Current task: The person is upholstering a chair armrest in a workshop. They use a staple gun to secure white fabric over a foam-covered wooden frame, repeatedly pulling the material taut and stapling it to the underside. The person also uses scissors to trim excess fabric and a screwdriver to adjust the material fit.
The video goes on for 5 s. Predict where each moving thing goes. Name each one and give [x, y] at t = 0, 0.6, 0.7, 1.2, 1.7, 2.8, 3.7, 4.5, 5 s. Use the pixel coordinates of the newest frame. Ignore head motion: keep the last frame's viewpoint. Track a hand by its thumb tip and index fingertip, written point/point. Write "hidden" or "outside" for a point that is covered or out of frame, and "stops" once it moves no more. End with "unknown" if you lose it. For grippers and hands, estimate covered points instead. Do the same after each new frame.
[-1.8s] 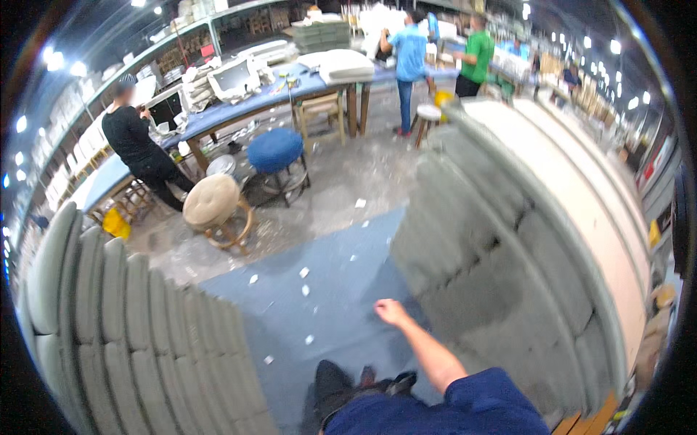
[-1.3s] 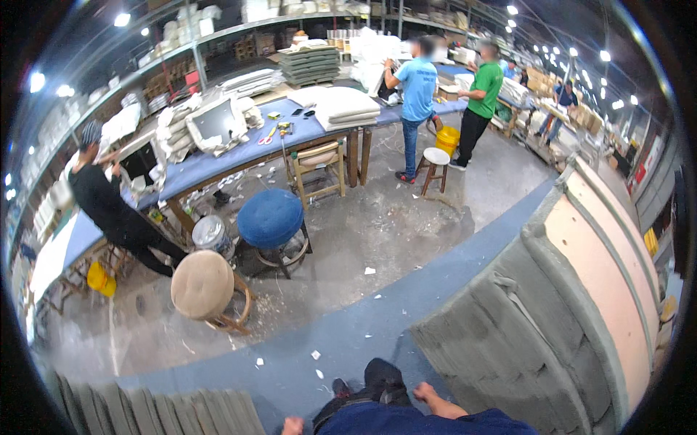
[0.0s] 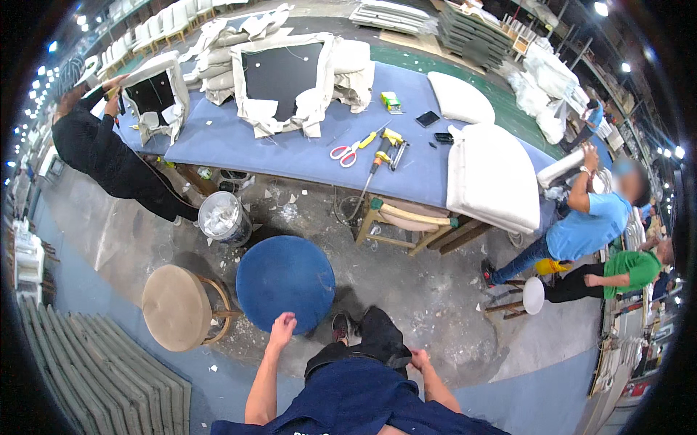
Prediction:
fabric-covered chair cushion with black backing: [283, 80] [283, 80] [283, 80] [283, 80] [283, 83] [269, 90] [279, 72] [280, 81] [282, 74]
left hand: [293, 321]/[292, 316] [338, 255]/[324, 269] [332, 252]/[320, 265] [293, 211]/[288, 222] [278, 213]/[274, 225] [263, 59]/[243, 53] [274, 50]/[258, 39] [267, 51]/[254, 41] [267, 52]/[252, 42]
right hand: [405, 352]/[403, 354] [409, 234]/[407, 237] [396, 201]/[394, 204] [298, 68]/[296, 66] [268, 41]/[279, 43] [298, 50]/[297, 54] [372, 153]/[384, 136] [327, 135]/[339, 120] [272, 92]/[290, 76]

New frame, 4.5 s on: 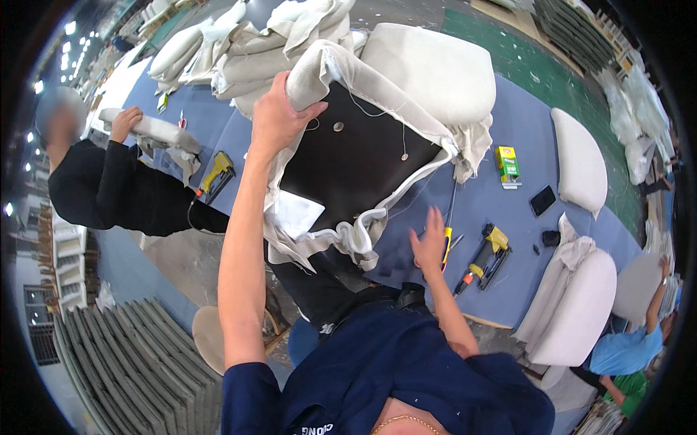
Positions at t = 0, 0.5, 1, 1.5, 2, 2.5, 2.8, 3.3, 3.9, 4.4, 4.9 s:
fabric-covered chair cushion with black backing: [354, 152] [359, 146] [345, 153] [359, 154] [354, 162] [349, 172] [350, 173] [351, 172] [351, 182] [359, 178] [358, 179]
yellow-handled screwdriver: [449, 231] [449, 231] [449, 231] [460, 219] [447, 167] [411, 179] [437, 172] [436, 145] [404, 173] [401, 182] [409, 178]
left hand: [327, 105]/[299, 77] [326, 113]/[294, 85] [316, 116]/[284, 88] [343, 85]/[326, 54] [332, 95]/[322, 72] [322, 121]/[316, 78] [328, 128]/[311, 79] [328, 138]/[315, 92] [343, 129]/[328, 90] [335, 112]/[334, 95] [326, 120]/[334, 99]
right hand: [416, 229]/[437, 208] [341, 166]/[372, 140] [451, 236]/[459, 223] [454, 233]/[459, 229] [455, 225]/[459, 202] [446, 229]/[451, 196] [484, 220]/[484, 185] [521, 190]/[512, 154] [412, 196]/[418, 194] [415, 220]/[429, 222] [427, 215]/[440, 202]

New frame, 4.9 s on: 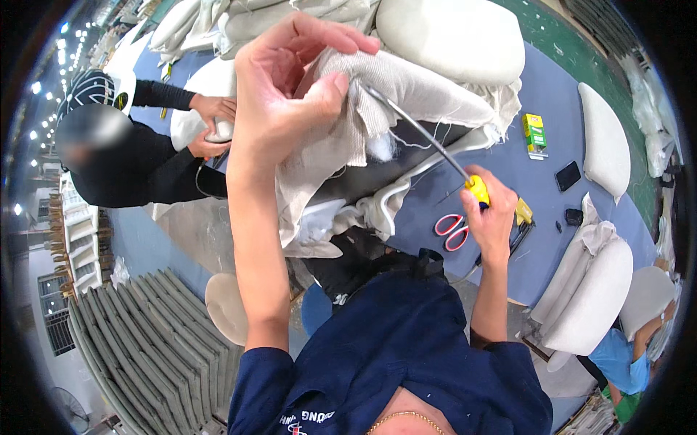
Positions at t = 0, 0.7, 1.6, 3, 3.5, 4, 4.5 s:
fabric-covered chair cushion with black backing: [379, 147] [366, 185] [389, 162] [458, 172] [424, 169] [392, 168] [388, 146]
yellow-handled screwdriver: [441, 150] [471, 142] [404, 153] [413, 184] [473, 194] [453, 193] [453, 193]
left hand: [343, 81]/[353, 54] [327, 119]/[332, 67] [346, 117]/[368, 71] [412, 58]/[392, 49] [330, 63]/[328, 61] [432, 106]/[427, 104] [418, 74]/[420, 77]
right hand: [456, 190]/[470, 176] [495, 183]/[512, 168] [414, 195]/[410, 192] [424, 197]/[413, 242] [472, 215]/[473, 215] [446, 149]/[458, 122] [452, 86]/[441, 95]

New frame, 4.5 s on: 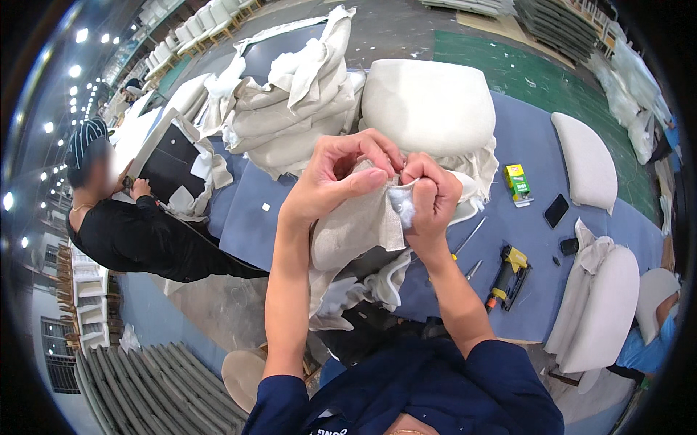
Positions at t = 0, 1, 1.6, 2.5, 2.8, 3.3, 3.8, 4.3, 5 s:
fabric-covered chair cushion with black backing: [370, 234] [326, 171] [411, 217] [425, 233] [425, 282] [421, 280] [413, 233] [408, 239] [357, 253]
yellow and black pneumatic staple gun: [509, 277] [509, 277] [509, 277] [509, 277] [509, 277] [509, 277] [511, 274] [527, 289] [521, 295]
small blue plastic piece: hidden hidden hidden hidden hidden hidden hidden [522, 257] [521, 226]
left hand: [384, 178]/[388, 177] [328, 142]/[333, 133] [382, 239]/[391, 179] [395, 168]/[410, 123] [513, 329]/[533, 293] [472, 270]/[493, 217] [385, 151]/[388, 106] [383, 186]/[394, 124] [440, 180]/[450, 117]
right hand: [414, 177]/[408, 185] [333, 142]/[358, 150] [412, 244]/[423, 244] [444, 274]/[448, 261] [449, 290]/[453, 272] [454, 285]/[463, 268] [497, 289]/[515, 278] [517, 296]/[530, 288] [510, 256]/[516, 251]

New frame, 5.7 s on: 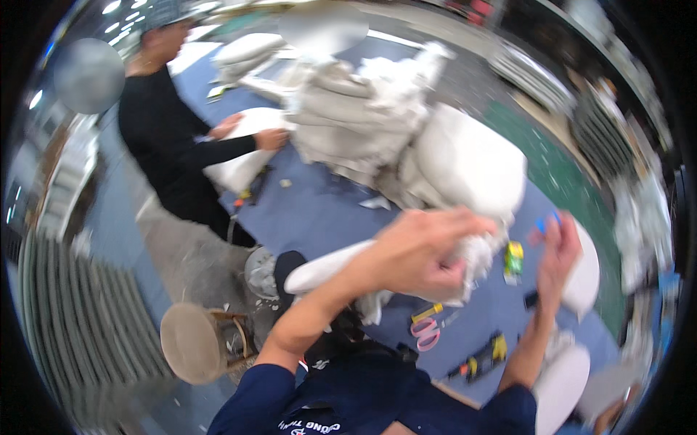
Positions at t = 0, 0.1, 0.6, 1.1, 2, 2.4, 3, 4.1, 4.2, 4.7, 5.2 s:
fabric-covered chair cushion with black backing: [381, 274] [401, 277] [412, 284] [396, 288] [406, 260] [392, 249] [390, 256] [404, 252] [405, 254] [419, 251] [410, 244]
yellow and black pneumatic staple gun: [482, 358] [482, 358] [482, 358] [482, 358] [482, 358] [493, 350] [511, 353] [500, 279] [494, 280] [496, 278] [469, 347]
small blue plastic piece: [547, 223] [526, 224] [468, 264] [468, 280] [468, 314] stops
left hand: [455, 262]/[489, 228] [446, 264]/[483, 225] [440, 283]/[476, 207] [446, 301]/[480, 221] [453, 225]/[471, 198] [434, 202]/[447, 180] [457, 211]/[470, 186] [439, 214]/[460, 195] [442, 215]/[464, 195] [440, 217]/[457, 173] [384, 264]/[382, 209]
right hand: [552, 223]/[546, 226] [536, 212]/[529, 223] [466, 243]/[476, 262] [463, 258]/[473, 271] [498, 278]/[494, 291] [479, 348]/[497, 348] [496, 336]/[503, 332] [470, 285]/[485, 244] [470, 287]/[486, 249] [473, 292]/[487, 257] [463, 348]/[479, 337]

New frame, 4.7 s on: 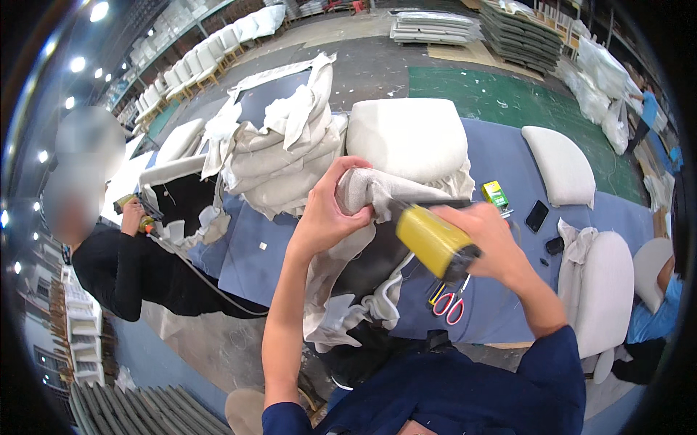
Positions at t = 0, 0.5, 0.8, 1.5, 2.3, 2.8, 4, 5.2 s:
fabric-covered chair cushion with black backing: [368, 248] [363, 245] [361, 253] [367, 255] [368, 247] [324, 246] stops
yellow and black pneumatic staple gun: [438, 234] [498, 296] [493, 300] [468, 299] stops
left hand: [369, 210]/[362, 165] [353, 273]/[324, 230] [346, 282]/[320, 247] [336, 314]/[314, 294] [323, 318]/[305, 295] [321, 230]/[278, 187] [260, 198]/[264, 196] [281, 208]/[279, 200]
right hand: [441, 254]/[433, 218] [495, 300]/[504, 281] [492, 288]/[495, 275] [412, 164]/[409, 151] [439, 148]/[432, 137] [353, 187]/[362, 159] [307, 269]/[311, 262] [363, 296]/[365, 291]

